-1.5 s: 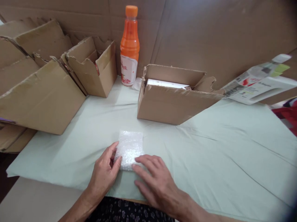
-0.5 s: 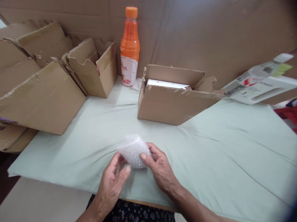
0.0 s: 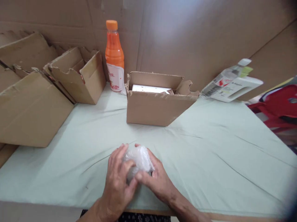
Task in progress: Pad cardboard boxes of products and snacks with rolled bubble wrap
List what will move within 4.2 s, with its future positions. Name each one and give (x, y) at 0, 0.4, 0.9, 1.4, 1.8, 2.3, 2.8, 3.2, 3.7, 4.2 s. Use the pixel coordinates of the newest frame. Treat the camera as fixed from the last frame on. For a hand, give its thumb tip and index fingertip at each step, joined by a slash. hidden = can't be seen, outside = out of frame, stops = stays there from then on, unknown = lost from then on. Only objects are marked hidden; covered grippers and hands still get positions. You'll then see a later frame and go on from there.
small bubble wrap piece: (138, 160) (139, 158) (189, 90) (184, 93) (184, 93) (179, 94) (176, 93) (176, 93) (183, 131) hidden
cardboard box with white product carton: (155, 102) (155, 102) (160, 102) (160, 100) (161, 100) (160, 99) (161, 97) (161, 102) (155, 128) hidden
left hand: (128, 171)/(131, 166) (135, 159)/(136, 151) (145, 97)/(150, 92) (144, 101)/(151, 96) (145, 100)/(151, 96) (145, 101)/(150, 97) (141, 104)/(148, 83) (142, 115)/(137, 102) (128, 141)/(122, 130) (162, 137)/(153, 122)
right hand: (137, 170)/(135, 152) (147, 162)/(145, 140) (200, 84)/(200, 78) (190, 88)/(188, 86) (182, 91)/(186, 93) (178, 92)/(180, 90) (202, 75)/(196, 75) (175, 117)/(176, 109) (182, 163)/(195, 136) unknown

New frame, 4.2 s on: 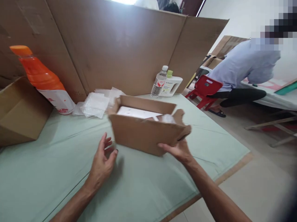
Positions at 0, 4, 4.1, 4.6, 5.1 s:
cardboard box with snack bags: (21, 114) hidden (90, 138) (95, 117) (92, 117)

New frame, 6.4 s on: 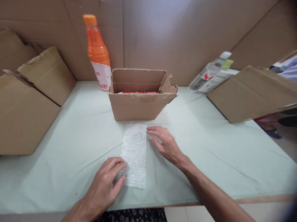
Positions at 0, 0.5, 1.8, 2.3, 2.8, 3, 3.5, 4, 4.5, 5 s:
cardboard box with snack bags: (140, 96) (141, 100) (134, 97) (134, 97) (134, 97) (134, 97) (134, 97) (134, 97) (135, 98) (133, 87)
bubble wrap strip: (134, 155) (134, 156) (134, 156) (134, 159) (132, 161) (133, 162) (97, 164) (138, 162) (138, 158) (138, 158)
bubble wrap strip: hidden hidden (168, 92) (167, 159) (165, 161) (162, 161) (133, 153) (135, 155) (135, 152) (135, 152)
left hand: (122, 172)/(128, 164) (121, 118)/(113, 105) (111, 127)/(103, 116) (126, 147)/(123, 145) (123, 149)/(121, 141) (123, 150)/(124, 138) (88, 155)/(85, 144) (128, 157)/(125, 143) (114, 118)/(107, 108) (113, 113)/(109, 103)
right hand: (150, 136)/(145, 133) (156, 118)/(158, 116) (173, 89)/(171, 93) (195, 161)/(194, 156) (164, 141)/(164, 134) (162, 141)/(161, 132) (144, 143)/(143, 137) (146, 164)/(144, 157) (151, 122)/(154, 114) (149, 113)/(149, 108)

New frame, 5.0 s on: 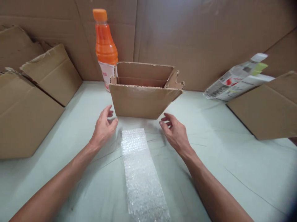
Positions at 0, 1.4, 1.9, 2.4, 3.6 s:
bubble wrap strip: (142, 176) (128, 166) (128, 158) (129, 152) (129, 157)
bubble wrap strip: (140, 168) (129, 161) (129, 154) (130, 148) (130, 154)
left hand: (117, 118)/(114, 107) (121, 123)/(124, 124) (115, 173)/(122, 155) (119, 166)/(125, 155) (116, 180)/(123, 170)
right hand: (159, 121)/(158, 115) (145, 206)/(135, 206) (140, 189)/(132, 188) (139, 193)/(134, 185) (137, 174)/(130, 170)

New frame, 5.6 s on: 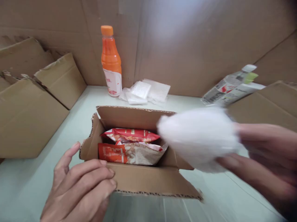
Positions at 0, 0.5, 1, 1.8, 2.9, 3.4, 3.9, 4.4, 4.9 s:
cardboard box with snack bags: (137, 153) (137, 151) (134, 145) (208, 153) outside hidden hidden hidden hidden
bubble wrap strip: hidden (119, 156) (129, 156) (197, 152) hidden hidden hidden hidden hidden
bubble wrap strip: hidden (119, 156) (129, 156) (197, 152) hidden hidden hidden hidden hidden
cardboard box with purple tissue packs: (28, 117) (28, 117) (28, 117) (28, 117) (28, 117) (28, 117) (28, 117) (3, 120) (103, 149)
left hand: (100, 183)/(113, 185) (102, 187)/(115, 189) (87, 173)/(71, 151) (155, 152)/(154, 136) (170, 173)/(176, 172) (164, 182)/(172, 181) (102, 156)/(109, 150) outside (33, 194)/(6, 169)

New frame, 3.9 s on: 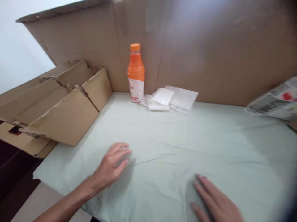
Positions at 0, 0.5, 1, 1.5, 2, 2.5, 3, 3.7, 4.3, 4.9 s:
cardboard box with purple tissue packs: (63, 117) (56, 116) (121, 150) (162, 126) (164, 129) (160, 125) (162, 124) (171, 117) (172, 115) (172, 115)
long bubble wrap sheet: (183, 97) (183, 97) (183, 97) (183, 97) (182, 97) (242, 148) outside (157, 182) (152, 178) (184, 200)
left hand: (123, 156)/(129, 152) (58, 123)/(60, 112) (73, 174)/(61, 150) (136, 142)/(132, 130) (136, 143)/(131, 134) (138, 141)/(134, 133) (137, 142)/(133, 131) (144, 132)/(142, 123) (137, 194)/(140, 188) (123, 191)/(127, 184)
right hand: (196, 202)/(193, 180) (158, 182)/(152, 171) (159, 191)/(159, 164) (185, 158)/(182, 146) (193, 96)/(198, 93) (269, 154)/(277, 164) outside (186, 145)/(189, 134) (147, 173)/(147, 174) outside

